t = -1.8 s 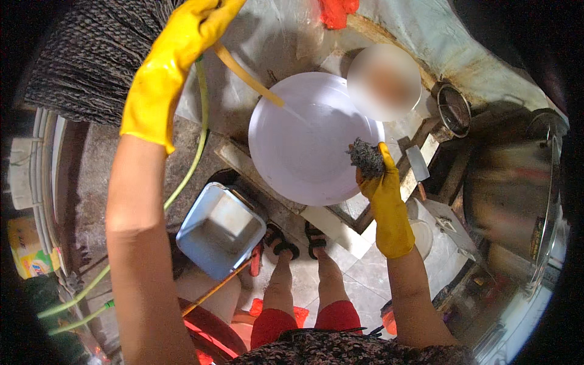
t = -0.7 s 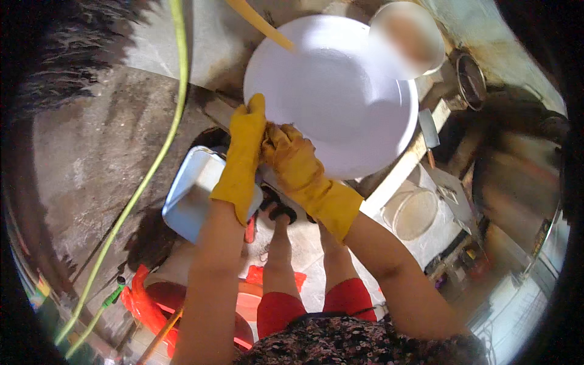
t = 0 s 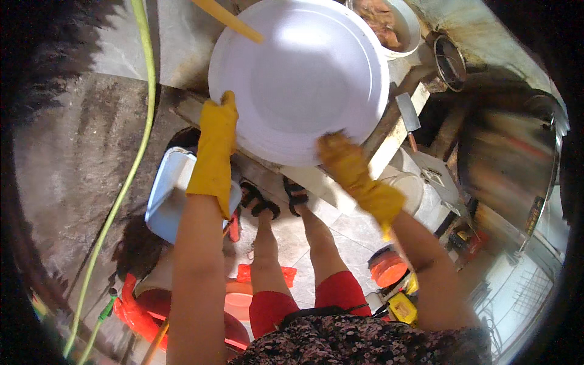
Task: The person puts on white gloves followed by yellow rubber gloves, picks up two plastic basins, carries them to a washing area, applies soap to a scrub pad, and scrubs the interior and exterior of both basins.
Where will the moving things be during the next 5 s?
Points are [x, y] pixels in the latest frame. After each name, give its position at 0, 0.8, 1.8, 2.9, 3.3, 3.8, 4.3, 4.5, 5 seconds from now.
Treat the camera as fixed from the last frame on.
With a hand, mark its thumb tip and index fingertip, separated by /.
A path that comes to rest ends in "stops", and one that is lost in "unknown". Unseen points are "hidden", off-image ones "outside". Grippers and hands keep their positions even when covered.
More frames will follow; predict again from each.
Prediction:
lavender plastic basin: [298, 80] [307, 94] [336, 205] [336, 198] [337, 195] [335, 194] [327, 201] [327, 203] [327, 195]
steel wool scrub pad: [333, 140] [385, 100] [397, 193] [304, 223] [318, 227] [328, 231] [364, 205] [331, 153] [318, 222]
left hand: [229, 94]/[224, 103] [249, 117]/[241, 115] [316, 238]/[307, 227] [300, 211]/[301, 212] [296, 207]/[295, 207] [293, 208]/[294, 210] [291, 206]/[284, 206] [296, 209]/[275, 207] [294, 215]/[295, 214]
right hand: [323, 152]/[316, 139] [395, 87]/[386, 86] [399, 184]/[392, 180] [313, 228]/[310, 218] [323, 235]/[319, 226] [333, 237]/[326, 232] [368, 208]/[361, 204] [339, 164]/[333, 157] [323, 219]/[320, 216]

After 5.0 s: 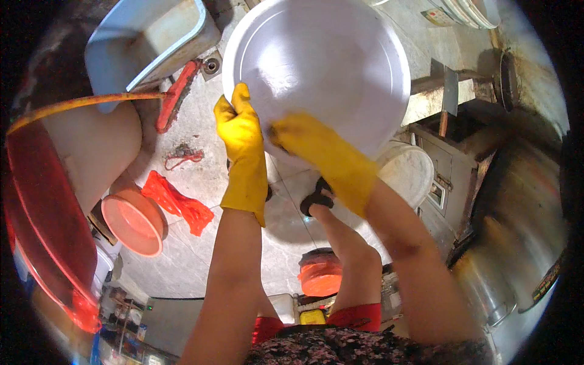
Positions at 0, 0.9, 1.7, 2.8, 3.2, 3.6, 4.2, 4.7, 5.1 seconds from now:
lavender plastic basin: [317, 78] [316, 81] [315, 74] [302, 82] [314, 81] [317, 75] [312, 75] [311, 75] [307, 72]
steel wool scrub pad: [274, 134] [337, 69] [339, 127] [236, 92] [344, 61] [279, 131] [293, 136] [327, 141] [382, 105]
left hand: [245, 91]/[246, 94] [250, 75]/[237, 71] [254, 90]/[251, 101] [241, 117]/[233, 110] [247, 67]/[224, 64] [248, 94]/[234, 93] [242, 94]/[225, 93] [238, 100]/[221, 101] [242, 91]/[223, 84]
right hand: [284, 132]/[282, 128] [334, 78]/[331, 68] [344, 149]/[338, 122] [258, 112]/[251, 98] [351, 95]/[352, 85] [283, 155]/[281, 134] [301, 154]/[296, 135] [319, 161]/[313, 134] [378, 123]/[369, 100]

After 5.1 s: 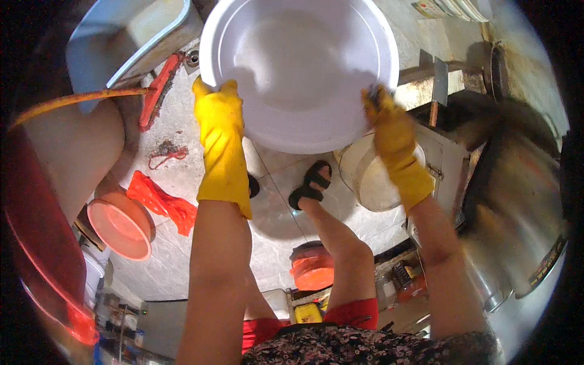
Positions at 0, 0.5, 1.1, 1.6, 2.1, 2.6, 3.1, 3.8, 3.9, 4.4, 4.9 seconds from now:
lavender plastic basin: [299, 60] [289, 68] [300, 70] [305, 68] [303, 76] [296, 72] [303, 76] [299, 80] [301, 80] [305, 84] [298, 88]
steel wool scrub pad: [377, 96] [272, 85] [252, 121] [275, 130] [332, 38] [256, 112] [274, 139] [337, 136] [375, 90] [368, 72] [351, 80]
left hand: [231, 80]/[211, 74] [225, 88]/[216, 88] [223, 67]/[211, 71] [230, 65]/[212, 70] [231, 68]/[195, 62] [225, 93]/[202, 88] [227, 81]/[196, 71] [219, 88]/[190, 79] [221, 88]/[193, 79] [231, 90]/[201, 77] [227, 85]/[203, 75]
right hand: [373, 114]/[364, 90] [274, 87]/[269, 74] [261, 134]/[263, 124] [283, 139]/[282, 130] [332, 58]/[330, 48] [277, 121]/[276, 112] [289, 153]/[284, 146] [343, 142]/[341, 131] [365, 109]/[365, 103] [361, 86]/[361, 73] [353, 96]/[345, 85]

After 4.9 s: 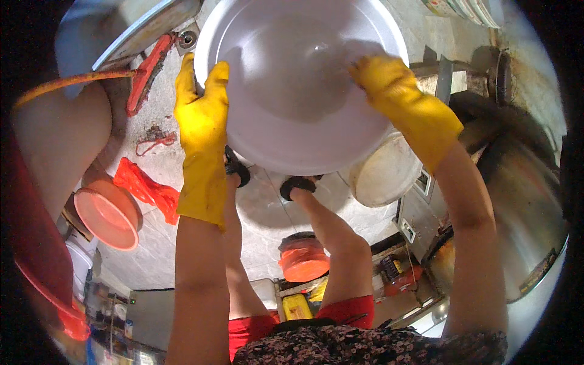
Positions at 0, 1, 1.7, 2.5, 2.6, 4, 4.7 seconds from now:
lavender plastic basin: [302, 75] [302, 64] [302, 59] [311, 60] [311, 61] [332, 76] [324, 76]
steel wool scrub pad: [357, 70] [326, 92] [312, 87] [284, 82] [228, 72] [341, 63] [387, 14]
left hand: [224, 67]/[198, 56] [223, 64]/[198, 57] [225, 81]/[195, 74] [234, 90]/[214, 75] [227, 78]/[210, 58] [283, 110]/[242, 87] [256, 110]/[239, 104]
right hand: [358, 87]/[350, 75] [325, 94]/[320, 86] [299, 79]/[298, 73] [277, 95]/[277, 71] [237, 90]/[228, 55] [327, 67]/[332, 49] [373, 23]/[387, 1]

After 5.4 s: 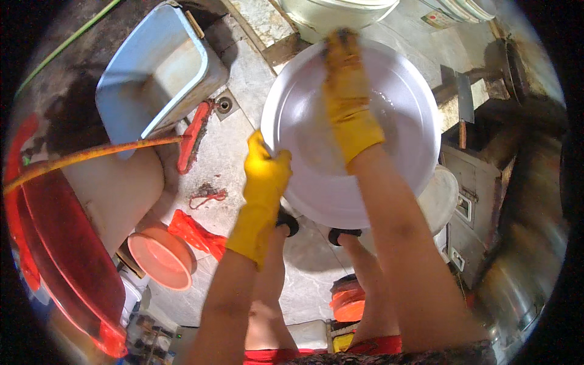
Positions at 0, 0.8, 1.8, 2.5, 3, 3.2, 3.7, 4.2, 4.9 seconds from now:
lavender plastic basin: [350, 133] [358, 133] [345, 135] [340, 131] [335, 136] [338, 129] [325, 126] [326, 116] [448, 70]
steel wool scrub pad: [339, 42] [344, 36] [390, 66] [357, 113] [334, 83] [275, 110] [436, 145] [409, 122] [417, 138]
left hand: [282, 154]/[266, 133] [285, 121]/[285, 108] [280, 152]/[270, 130] [281, 159]/[265, 140] [279, 174]/[260, 156] [285, 171]/[265, 153] [272, 171]/[247, 154] [319, 194]/[324, 181] [448, 69]/[434, 52]
right hand: [330, 65]/[327, 37] [338, 65]/[331, 40] [376, 78]/[377, 54] [353, 125]/[347, 113] [317, 76]/[317, 73] [280, 102]/[285, 96] [439, 142]/[442, 124] [408, 129]/[411, 121] [421, 136]/[422, 129]

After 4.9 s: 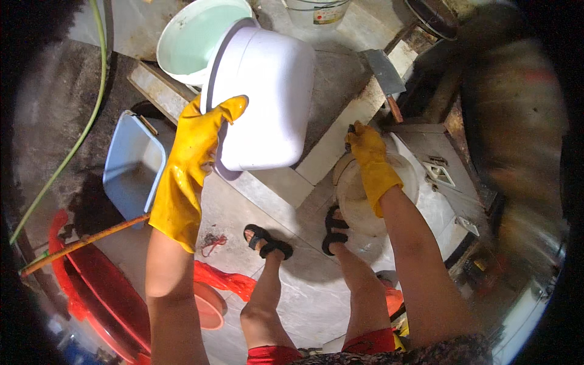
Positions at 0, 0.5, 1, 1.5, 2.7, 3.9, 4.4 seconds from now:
lavender plastic basin: [260, 99] [286, 102] [307, 117] [295, 140] [249, 148] [250, 181] [264, 193]
steel wool scrub pad: [351, 137] [288, 58] [321, 36] [312, 48] [363, 150] hidden hidden
left hand: [249, 104]/[246, 93] [288, 125]/[283, 116] [302, 173]/[294, 157] [280, 202]/[275, 180] [186, 192]/[210, 166] [195, 234]/[201, 205] [217, 242]/[213, 217]
right hand: [353, 134]/[355, 125] [287, 82]/[288, 60] [296, 84]/[292, 59] [308, 88]/[296, 54] [308, 197]/[317, 159] [260, 124]/[244, 90] [273, 116]/[260, 103]

